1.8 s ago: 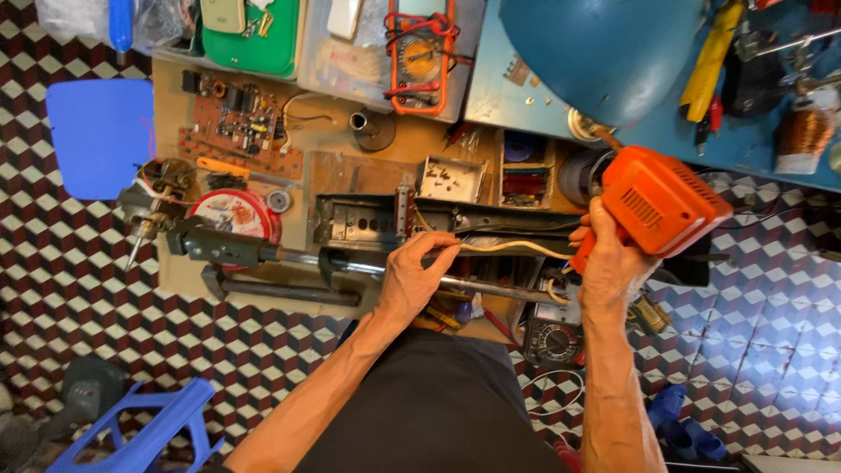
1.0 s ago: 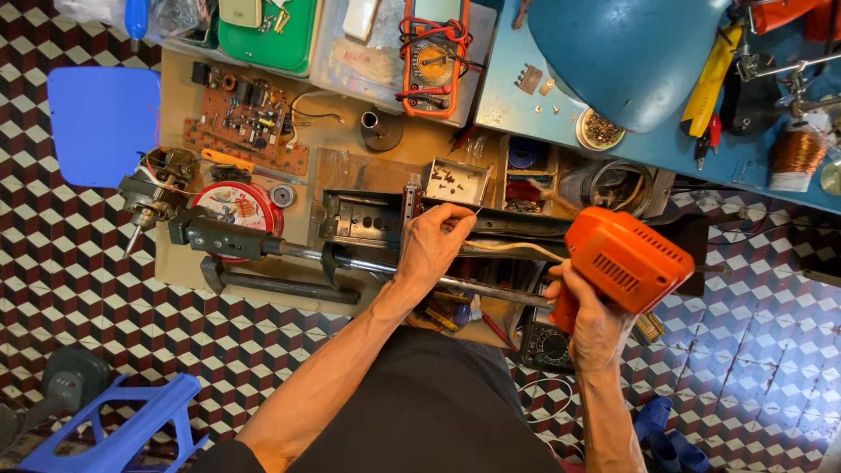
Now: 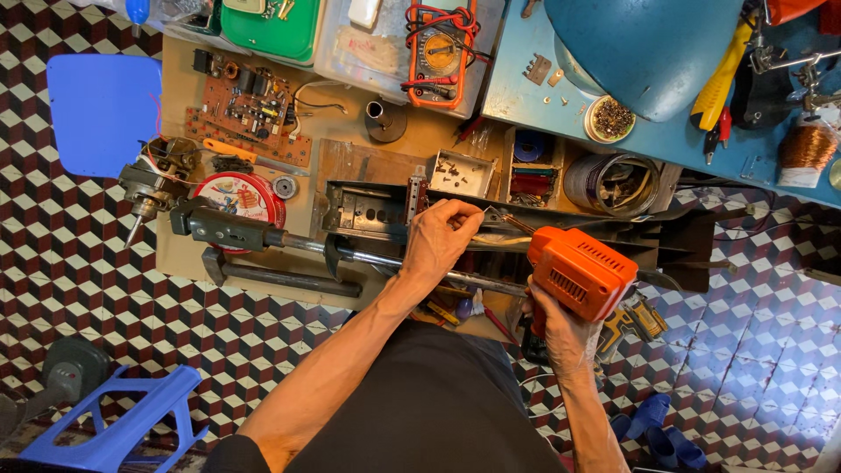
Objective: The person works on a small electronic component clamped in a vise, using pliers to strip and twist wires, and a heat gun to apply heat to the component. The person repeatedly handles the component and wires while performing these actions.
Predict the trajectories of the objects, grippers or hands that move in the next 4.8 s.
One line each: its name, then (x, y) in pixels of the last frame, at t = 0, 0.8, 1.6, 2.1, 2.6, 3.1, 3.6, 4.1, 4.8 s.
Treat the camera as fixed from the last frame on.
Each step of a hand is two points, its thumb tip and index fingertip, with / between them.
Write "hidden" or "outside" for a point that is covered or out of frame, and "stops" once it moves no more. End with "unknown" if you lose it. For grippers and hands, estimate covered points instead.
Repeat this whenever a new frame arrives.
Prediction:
orange soldering gun: (578, 273) (579, 275) (578, 276) (581, 276) (579, 276) (582, 276) (580, 277) (593, 281) (749, 292)
right hand: (536, 293)/(540, 278) (533, 289)/(541, 276) (532, 292)/(542, 277) (535, 292)/(543, 278) (533, 291)/(540, 278) (536, 290)/(541, 278) (534, 291)/(543, 278) (548, 289)/(554, 278) (718, 296)/(685, 286)

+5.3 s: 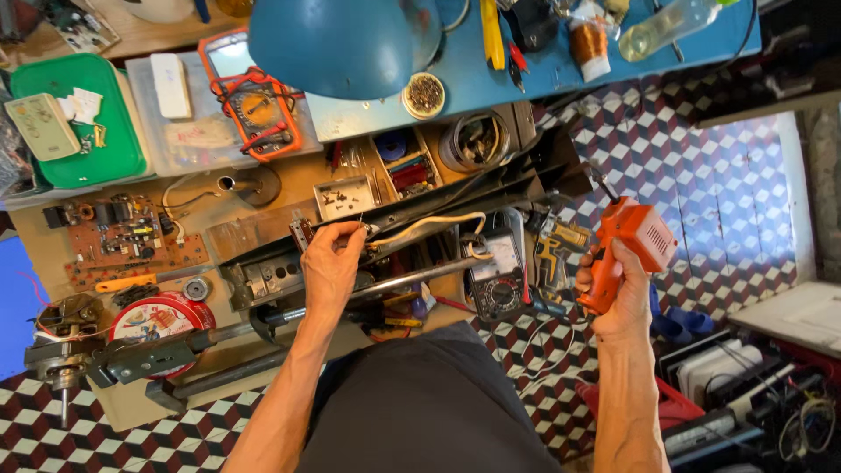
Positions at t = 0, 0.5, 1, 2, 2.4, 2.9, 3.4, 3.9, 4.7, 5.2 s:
orange soldering gun: (633, 240) (610, 278) (760, 66) hidden hidden hidden hidden hidden hidden hidden
metal and brown push-button switch block: (302, 235) (302, 235) (302, 235) (302, 235) (302, 235) (302, 235) (306, 213) (303, 211) (305, 205) (306, 200)
thin lead wire: (363, 225) (362, 213) (359, 196) (353, 189) (344, 203) (339, 196) (337, 194) (336, 196) (333, 196) (326, 207)
left hand: (362, 230)/(358, 227) (360, 222)/(355, 216) (357, 206)/(349, 200) (350, 200)/(344, 195) (344, 210)/(341, 208) (288, 233)/(282, 225) (306, 217)/(299, 216) (316, 220)/(297, 214) (300, 205)/(303, 205) (303, 204)/(299, 202)
right hand: (616, 244)/(602, 241) (617, 279)/(590, 273) (761, 50)/(722, 67) unknown

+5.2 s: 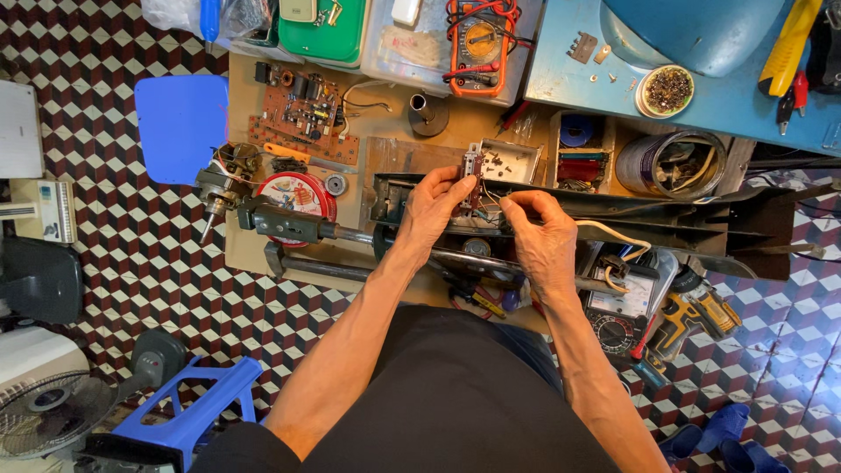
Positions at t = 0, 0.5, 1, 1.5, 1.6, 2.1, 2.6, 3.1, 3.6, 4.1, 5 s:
thin lead wire: (494, 196) (495, 196) (496, 195) (495, 195) (494, 195) (494, 194) (494, 195) (492, 195) (500, 190) (519, 195) (525, 193)
right hand: (506, 203)/(507, 200) (507, 201)/(508, 202) (506, 203)/(507, 204) (505, 202)/(506, 203) (504, 201)/(506, 203) (502, 201)/(504, 205) (502, 200)/(505, 206) (499, 202)/(503, 208) (510, 198)/(509, 200) (531, 189)/(526, 191) (540, 185)/(535, 186)

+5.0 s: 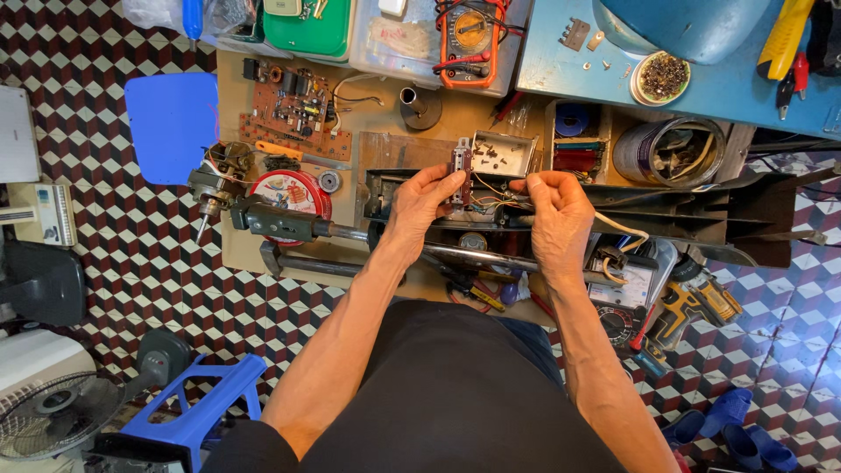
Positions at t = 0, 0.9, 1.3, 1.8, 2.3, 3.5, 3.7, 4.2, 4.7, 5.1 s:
thin lead wire: (518, 185) (482, 188) (481, 189) (482, 191) (481, 190) (483, 191) stops
left hand: (459, 178)/(457, 171) (461, 179)/(456, 170) (462, 179)/(455, 168) (466, 183)/(457, 166) (465, 179)/(459, 170) (474, 194)/(468, 164) (475, 195)/(470, 163) (481, 195)/(469, 161) stops
right hand: (533, 176)/(528, 177) (488, 194)/(492, 195) (488, 195)/(491, 197) (486, 195)/(491, 200) (487, 194)/(489, 197) (488, 198)/(485, 189) stops

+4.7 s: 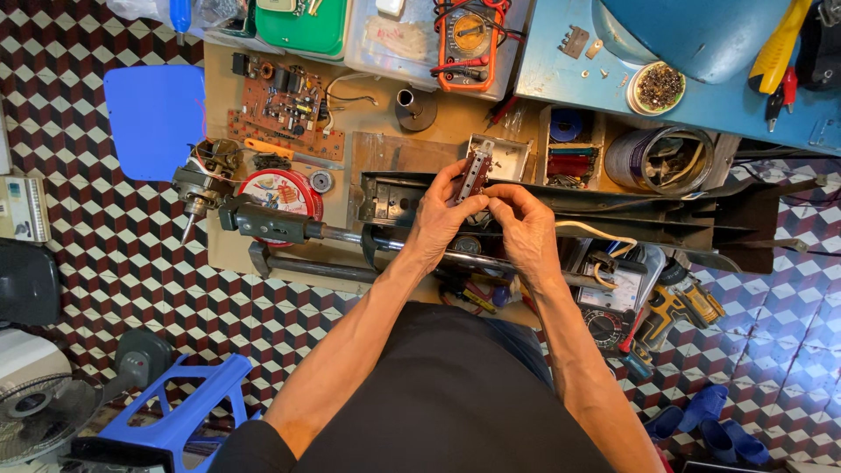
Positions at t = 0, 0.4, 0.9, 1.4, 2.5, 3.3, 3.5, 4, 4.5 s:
metal and brown push-button switch block: (473, 173) (474, 174) (474, 173) (490, 175) (494, 170) (499, 170) (499, 170) (497, 172) (493, 182)
thin lead wire: (485, 196) (487, 197) (491, 208) (497, 196) (502, 189) (504, 191) (504, 191) (504, 188) hidden
left hand: (484, 200)/(471, 162) (485, 198)/(471, 162) (488, 197)/(473, 159) (498, 201)/(488, 162) (503, 194)/(489, 158) (502, 201)/(494, 154) (503, 200)/(493, 155) (502, 193)/(492, 157) (504, 201)/(496, 163)
right hand: (492, 201)/(485, 193) (494, 201)/(487, 194) (538, 216)/(543, 201) (502, 198)/(500, 191) (507, 190)/(506, 186) (511, 190)/(511, 185) (515, 191)/(512, 185) (513, 190)/(512, 184) (678, 226)/(676, 212)

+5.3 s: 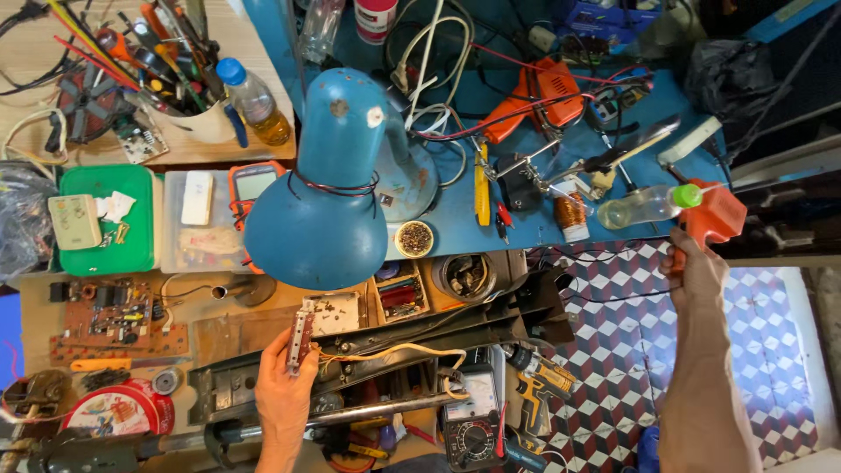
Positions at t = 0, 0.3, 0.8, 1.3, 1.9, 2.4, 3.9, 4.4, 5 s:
orange soldering gun: (712, 217) (742, 275) (466, 288) (446, 291) (445, 293) stops
right hand: (674, 229)/(677, 227) (702, 271)/(723, 261) (448, 294)/(457, 280) (432, 296)/(447, 280) (431, 300)/(446, 283) (432, 301)/(442, 293) stops

